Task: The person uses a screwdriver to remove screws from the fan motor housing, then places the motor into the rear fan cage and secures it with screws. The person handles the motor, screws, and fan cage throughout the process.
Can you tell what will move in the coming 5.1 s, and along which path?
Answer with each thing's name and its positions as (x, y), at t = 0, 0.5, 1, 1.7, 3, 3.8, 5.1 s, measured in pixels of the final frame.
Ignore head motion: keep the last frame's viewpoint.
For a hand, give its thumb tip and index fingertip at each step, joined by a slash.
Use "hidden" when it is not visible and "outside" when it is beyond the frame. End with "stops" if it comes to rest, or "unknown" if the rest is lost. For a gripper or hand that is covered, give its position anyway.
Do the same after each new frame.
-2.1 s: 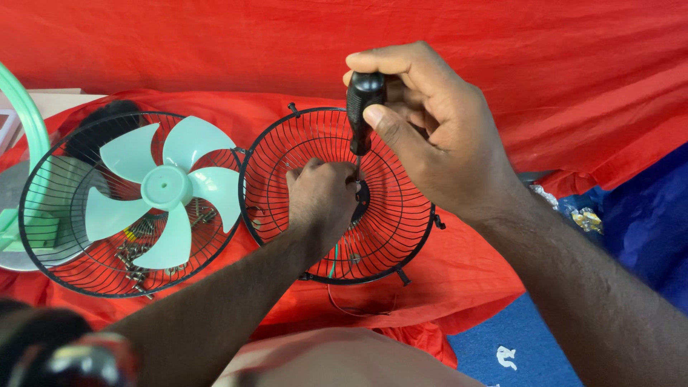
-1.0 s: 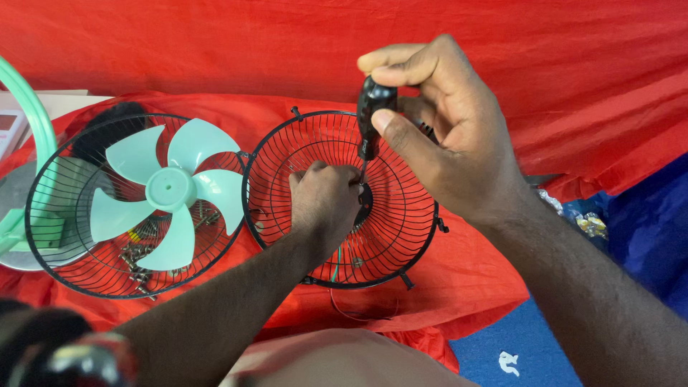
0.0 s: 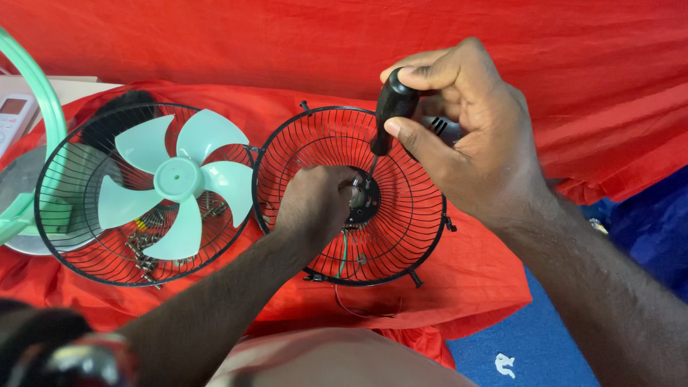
black-handled screwdriver: (386, 129) (388, 132) (403, 127) (409, 133) (395, 135) (392, 141) (406, 145)
left hand: (352, 189)/(354, 186) (353, 187)/(363, 184) (367, 188)/(366, 184) (366, 187)/(365, 185) (363, 187)/(361, 187) (349, 198)/(348, 194) (318, 185)/(332, 174)
right hand: (395, 124)/(416, 86) (399, 124)/(415, 88) (416, 120)/(443, 80) (411, 123)/(443, 83) (413, 135)/(427, 94) (410, 130)/(427, 97) (405, 137)/(440, 90)

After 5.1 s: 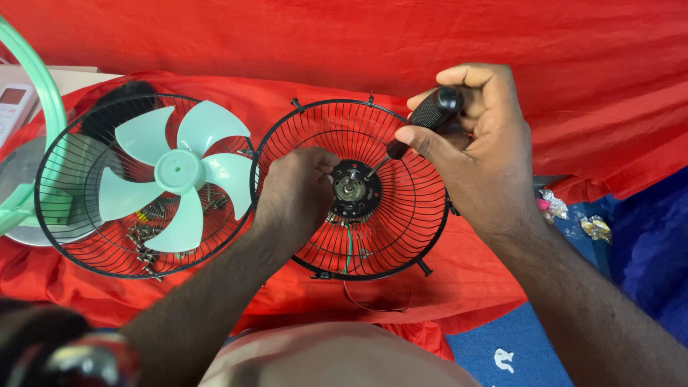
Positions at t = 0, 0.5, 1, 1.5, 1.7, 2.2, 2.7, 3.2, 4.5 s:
black-handled screwdriver: (409, 138) (418, 133) (471, 138) (519, 178) (498, 184) (479, 180) (474, 181) (477, 182) (480, 215)
left hand: (318, 179)/(333, 167) (325, 175)/(331, 167) (365, 188)/(356, 181) (359, 176)/(354, 177) (361, 178)/(352, 178) (359, 184)/(359, 176) (367, 185)/(361, 175) (367, 183)/(356, 180) (266, 199)/(278, 203)
right hand: (407, 130)/(443, 81) (436, 117)/(457, 69) (511, 116)/(545, 78) (600, 158)/(576, 168) (566, 168)/(558, 175) (540, 163)/(553, 159) (528, 164)/(549, 156) (531, 168)/(550, 162) (434, 183)/(436, 177)

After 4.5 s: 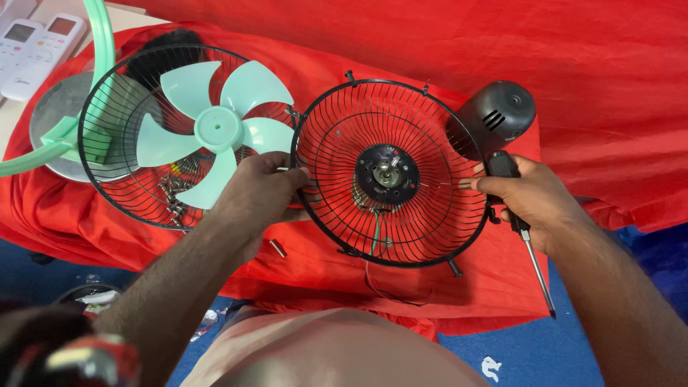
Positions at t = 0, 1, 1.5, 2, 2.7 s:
black-handled screwdriver: (518, 220) (519, 217) (540, 216) (536, 214) (547, 194)
left hand: (305, 172)/(315, 178) (294, 209)/(291, 184) (293, 212)/(292, 198) (288, 204)/(281, 193) (300, 198)/(275, 201)
right hand: (474, 181)/(476, 176) (482, 173)/(487, 167) (511, 162)/(521, 156) (508, 157)/(519, 150) (515, 128)/(529, 115)

